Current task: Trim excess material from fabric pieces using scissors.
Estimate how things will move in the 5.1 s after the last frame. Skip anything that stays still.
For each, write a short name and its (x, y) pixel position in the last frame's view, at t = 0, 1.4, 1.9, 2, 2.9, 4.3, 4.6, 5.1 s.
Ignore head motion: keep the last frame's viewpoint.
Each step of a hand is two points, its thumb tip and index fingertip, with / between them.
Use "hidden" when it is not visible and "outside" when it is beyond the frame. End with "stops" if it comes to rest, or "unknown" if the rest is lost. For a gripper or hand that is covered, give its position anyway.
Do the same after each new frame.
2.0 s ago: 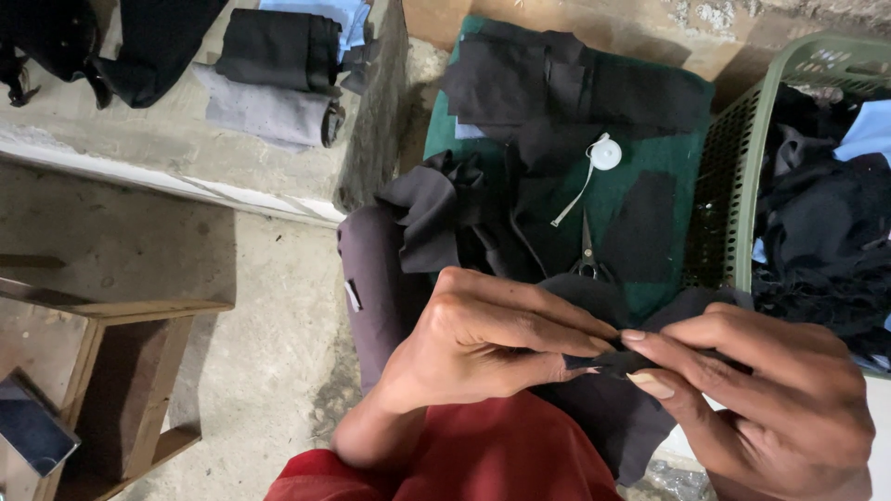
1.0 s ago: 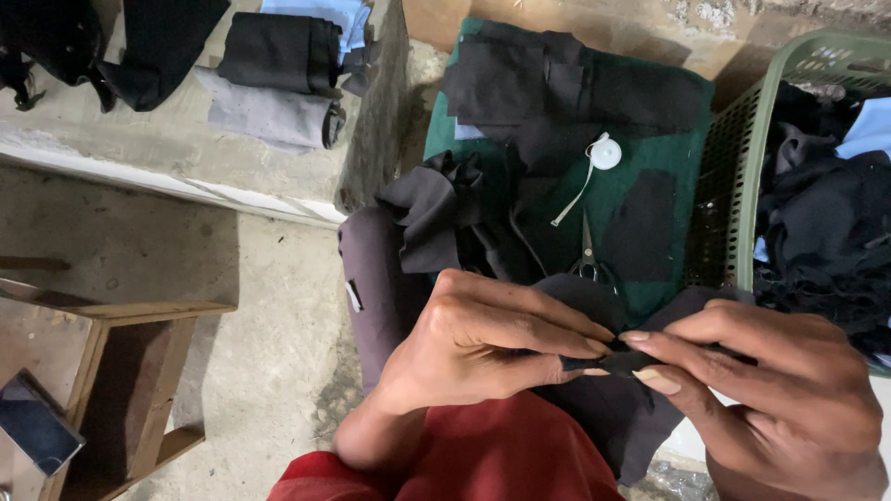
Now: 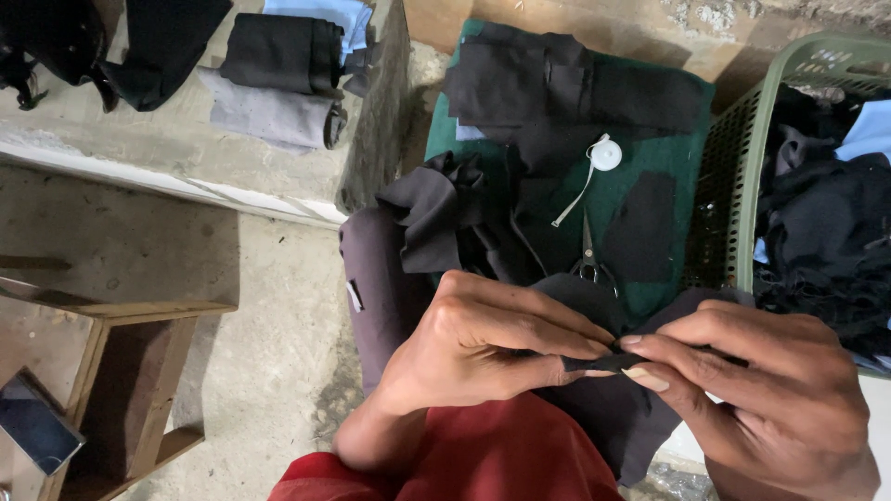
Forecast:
dark fabric strip: (607, 363) (597, 359) (595, 359) (595, 359) (591, 356) (585, 350) (583, 347) (581, 329)
small black thread snips: (721, 356) hidden hidden hidden hidden hidden hidden (697, 324)
left hand: (587, 367)/(598, 358) (587, 360)/(597, 346) (585, 360)/(595, 347) (584, 357)/(595, 345) (582, 352)/(591, 340) (586, 356)/(591, 342) (577, 343)/(591, 339) (577, 333)/(586, 325)
right hand: (635, 372)/(631, 342) (617, 369)/(621, 337) (614, 360)/(619, 338) (614, 370)/(619, 337) (601, 366)/(614, 331) (600, 355)/(607, 330) (598, 354)/(605, 332) (633, 344)/(652, 278)

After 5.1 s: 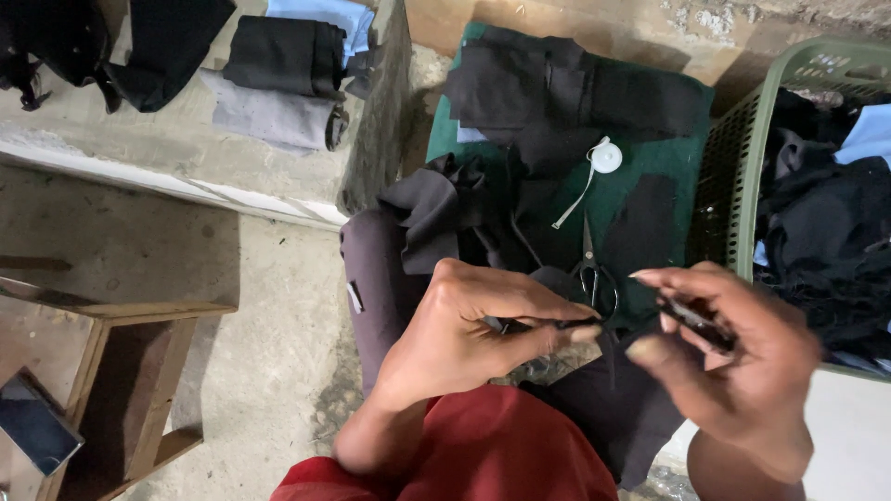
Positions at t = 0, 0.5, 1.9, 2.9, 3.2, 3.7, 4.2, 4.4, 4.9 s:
dark fabric strip: (582, 326) (591, 310) (579, 333) (582, 355) (582, 355) (583, 359) stops
small black thread snips: (696, 321) (673, 331) (693, 330) hidden hidden (630, 309) hidden hidden hidden
left hand: (578, 329)/(586, 321) (568, 290)/(574, 287) (594, 306)/(583, 317) (609, 322)/(584, 344) (611, 321)/(571, 353) (608, 320)/(567, 354) (610, 329)/(585, 346) stops
right hand: (633, 342)/(652, 276) (632, 306)/(638, 315) (652, 309)/(638, 316) (658, 323)/(700, 386) (659, 317)/(699, 377) (655, 327)/(639, 294) (655, 328)/(642, 301) (653, 329)/(641, 302) (650, 328)/(641, 311)

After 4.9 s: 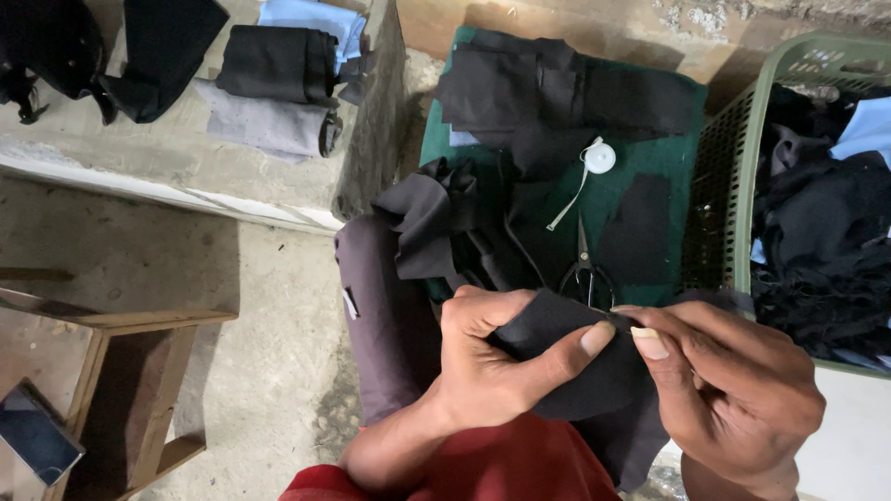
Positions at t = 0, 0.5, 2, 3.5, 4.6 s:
left hand: (604, 329)/(579, 346) (592, 322)/(561, 357) (612, 346)/(547, 378) (613, 340)/(551, 373) (618, 341)/(549, 375)
right hand: (643, 327)/(634, 310) (669, 312)/(646, 304) (631, 319)/(645, 366) (632, 313)/(665, 375) (626, 312)/(671, 377)

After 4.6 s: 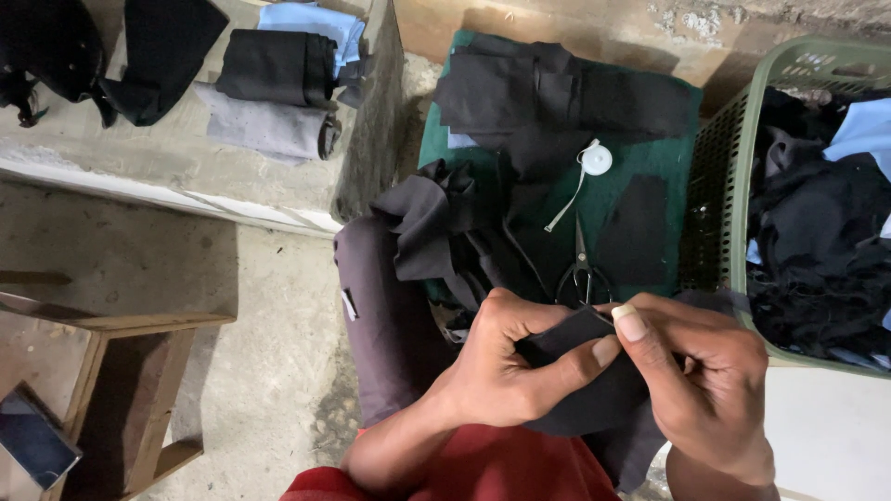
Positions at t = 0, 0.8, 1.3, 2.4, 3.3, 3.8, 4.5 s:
dark fabric strip: (585, 373) (568, 349) (562, 317) (532, 252) (535, 251) (567, 188) (626, 239)
small black thread snips: hidden (637, 309) (705, 300) (642, 212) (633, 215) (621, 220) (621, 220)
left hand: (612, 341)/(544, 375) (583, 313)/(537, 351) (544, 282)/(535, 318) (493, 220)/(512, 262) (494, 213)/(515, 250) (563, 92)/(513, 145) (584, 82)/(592, 102)
right hand: (620, 313)/(665, 377) (637, 335)/(618, 307) (674, 297)/(667, 317) (627, 205)/(647, 202) (585, 178)/(594, 191) (523, 322)/(557, 324) (665, 362)/(651, 345)

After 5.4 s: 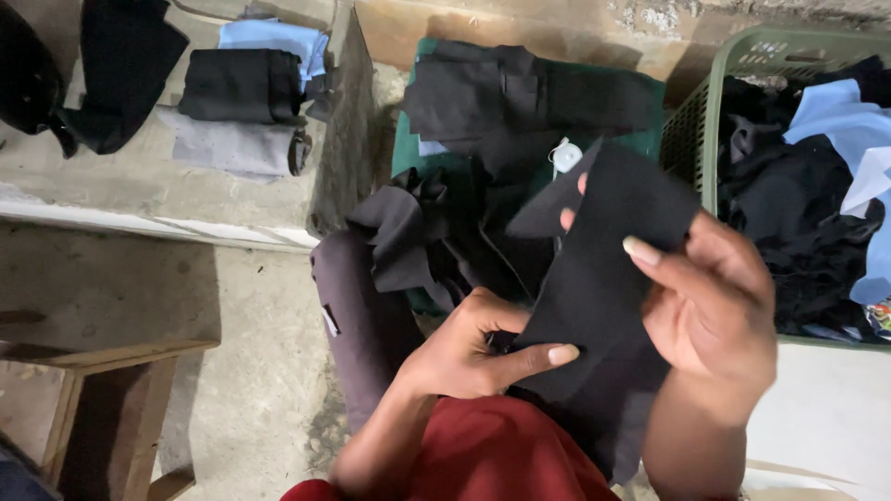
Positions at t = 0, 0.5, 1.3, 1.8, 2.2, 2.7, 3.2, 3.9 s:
dark fabric strip: (606, 278) (568, 293) (557, 293) (549, 327) (536, 287) (522, 301) (517, 311) (515, 301)
small black thread snips: (558, 216) (558, 216) (558, 216) (558, 216) (558, 216) (572, 196) (607, 192) (620, 310)
left hand: (571, 356)/(526, 367) (581, 311)/(560, 330) (577, 276)/(534, 300) (588, 378)/(592, 294) (551, 291)/(515, 315) (538, 310)/(527, 305) (564, 335)/(544, 299) (538, 293)/(505, 250)
right hand: (635, 249)/(609, 190) (617, 243)/(588, 278) (594, 352)/(596, 339) (598, 339)/(603, 333) (643, 227)/(624, 230) (559, 200)/(580, 201) (602, 198)/(610, 204) (589, 287)/(588, 312)

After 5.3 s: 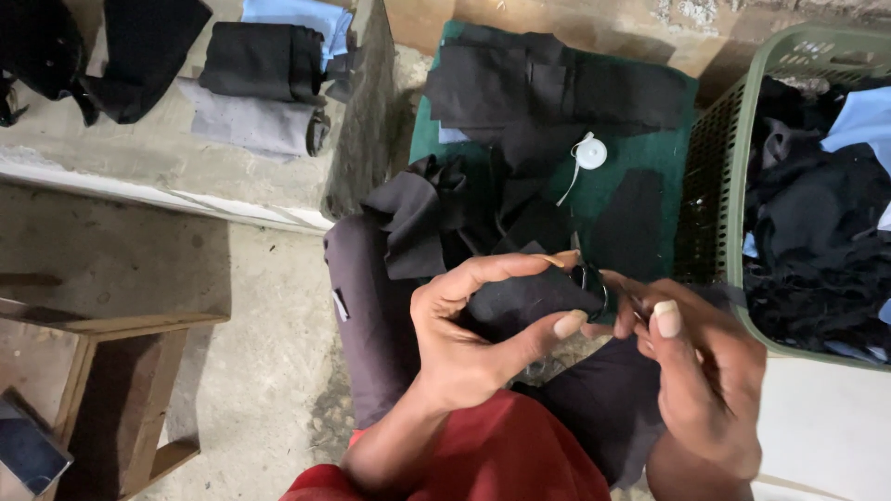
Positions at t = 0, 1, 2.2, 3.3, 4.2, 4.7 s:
dark fabric strip: (532, 302) (537, 315) (530, 284) (522, 260) (527, 262) (533, 267)
black-handled scissors: (578, 250) (578, 250) (578, 250) (589, 261) (596, 332) (587, 330)
left hand: (576, 323)/(549, 268) (584, 341)/(552, 275) (560, 325)/(553, 191) (559, 299)/(559, 184) (555, 297)/(563, 192) (561, 304)/(569, 196)
right hand: (665, 308)/(612, 322) (641, 329)/(643, 379) (607, 202)/(613, 204) (578, 299)/(599, 272) (591, 408)/(559, 340) (562, 378)/(553, 328)

